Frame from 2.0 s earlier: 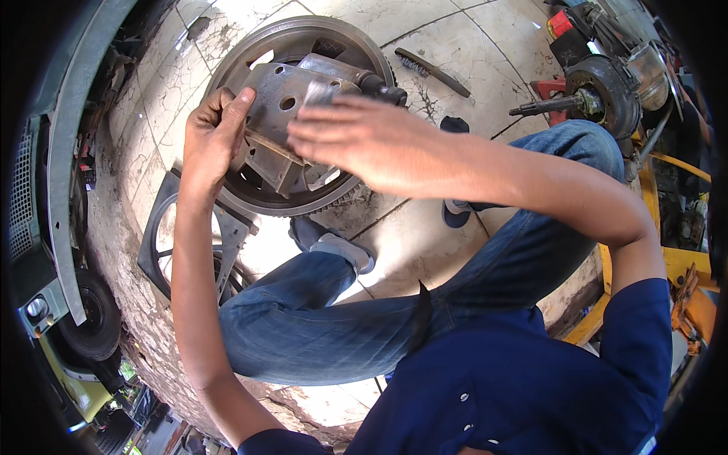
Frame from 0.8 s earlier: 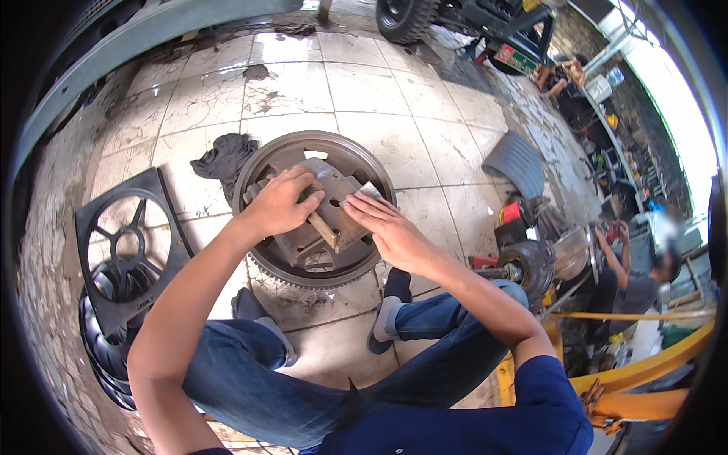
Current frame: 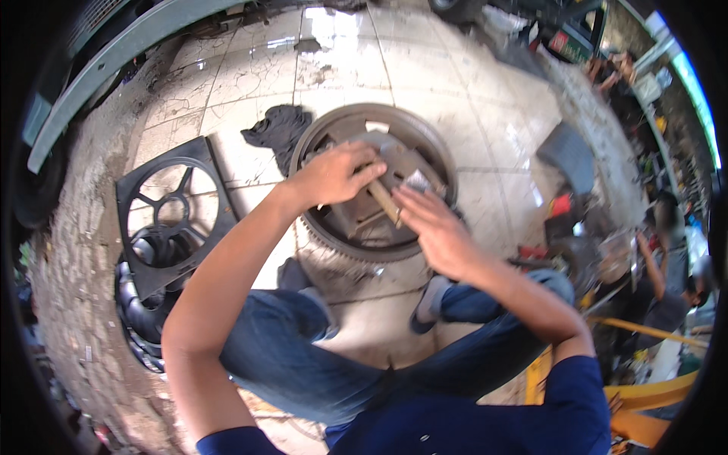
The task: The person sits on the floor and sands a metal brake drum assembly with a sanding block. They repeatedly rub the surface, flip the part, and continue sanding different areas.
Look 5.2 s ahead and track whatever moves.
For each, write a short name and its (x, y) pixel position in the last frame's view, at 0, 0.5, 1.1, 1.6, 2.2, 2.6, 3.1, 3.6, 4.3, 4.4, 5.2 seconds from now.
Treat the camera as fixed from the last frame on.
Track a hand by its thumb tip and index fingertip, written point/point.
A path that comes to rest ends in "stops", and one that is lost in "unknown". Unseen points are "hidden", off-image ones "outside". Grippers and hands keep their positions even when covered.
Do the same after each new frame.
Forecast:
gray piece of sandpaper: (415, 185) (425, 176) (426, 172) (411, 186) (416, 188) (450, 173) (451, 190) (434, 177) (420, 166) (416, 182) (401, 142)
left hand: (379, 169)/(376, 163) (357, 145)/(356, 149) (353, 149)/(356, 149) (354, 149)/(355, 147) (356, 149)/(356, 148) (358, 147)/(356, 148) (354, 147)/(355, 148) (358, 147)/(359, 146) (370, 148)/(368, 141) stops
right hand: (424, 228)/(394, 197) (416, 215)/(397, 190) (425, 201)/(403, 181) (408, 226)/(384, 203) (417, 223)/(394, 201) (444, 206)/(427, 179) (465, 195)/(447, 168) (434, 210)/(414, 185) (426, 198)/(410, 173) (423, 210)/(405, 186) (404, 159)/(393, 141)

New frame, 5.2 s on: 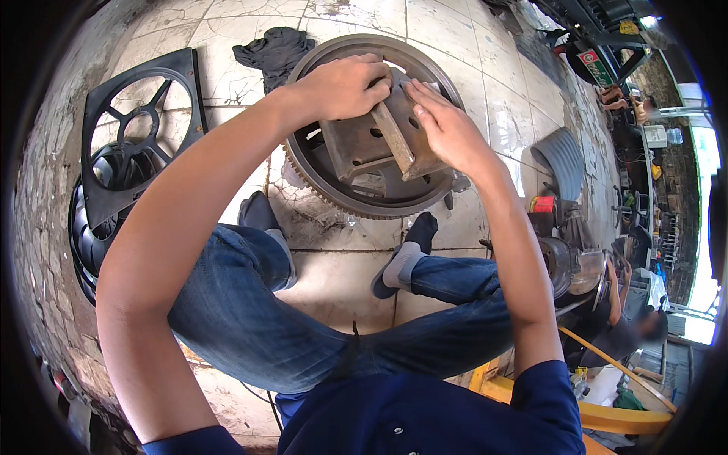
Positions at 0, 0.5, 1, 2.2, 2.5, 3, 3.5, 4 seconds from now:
gray piece of sandpaper: (423, 91) (401, 80) (424, 89) (427, 98) (454, 137) (444, 113) (442, 129) (429, 146)
left hand: (386, 87)/(384, 81) (383, 85)/(385, 78) (386, 86)/(387, 79) (379, 84)/(376, 77) (373, 85)/(370, 78) (376, 82)/(373, 76) (377, 85)/(373, 79) (369, 79)/(369, 79)
right hand: (422, 109)/(413, 89) (408, 90)/(401, 76) (431, 103)/(421, 84) (434, 118)/(426, 101) (452, 162)/(442, 138) (438, 131)/(432, 109) (432, 163)/(424, 133) (406, 196)/(399, 158)

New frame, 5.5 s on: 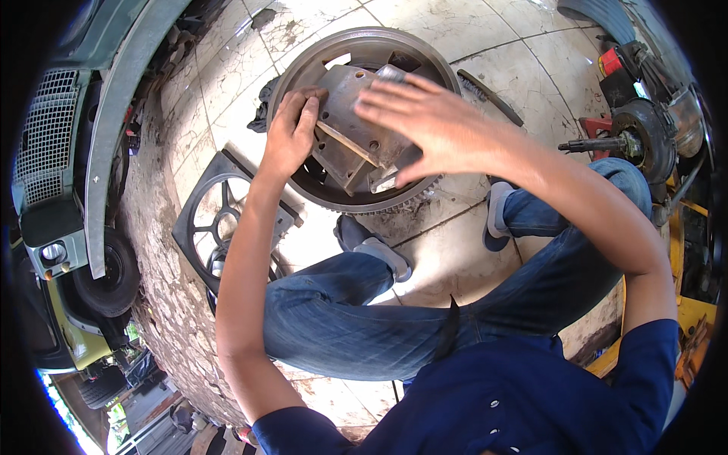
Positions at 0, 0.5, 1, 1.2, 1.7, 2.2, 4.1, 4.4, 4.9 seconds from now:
gray piece of sandpaper: (386, 82) (367, 107) (379, 92) (390, 75) (375, 98) (368, 107) (369, 113) (374, 101) (391, 89)
right hand: (399, 179)/(359, 104) (400, 198)/(347, 129) (397, 184)/(349, 121) (401, 161)/(357, 92) (413, 156)/(360, 118) (406, 178)/(356, 123) (402, 176)/(361, 120) (404, 180)/(360, 120) (403, 163)/(373, 108)

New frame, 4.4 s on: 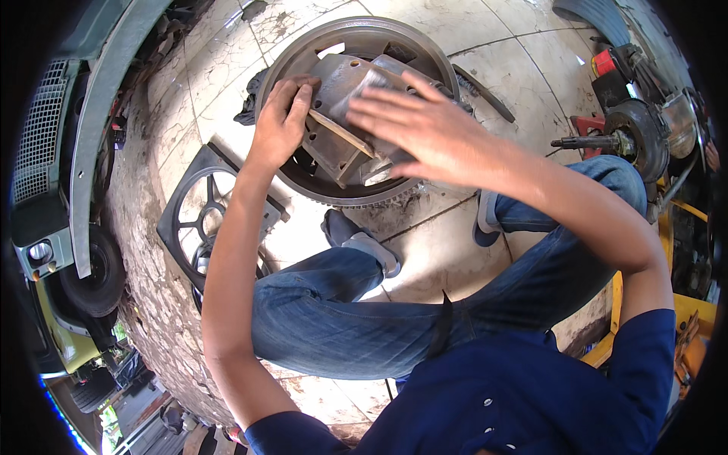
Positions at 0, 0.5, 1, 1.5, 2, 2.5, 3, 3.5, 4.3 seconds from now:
gray piece of sandpaper: (369, 90) (386, 78) (383, 72) (365, 98) (381, 66) (359, 96) (387, 69) (364, 88) (381, 78)
right hand: (396, 172)/(353, 109) (395, 154)/(368, 97) (400, 149)/(362, 97) (388, 173)/(356, 122) (391, 142)/(362, 89) (386, 176)/(351, 121) (397, 144)/(369, 90) (389, 163)/(348, 120) (398, 160)/(363, 106)

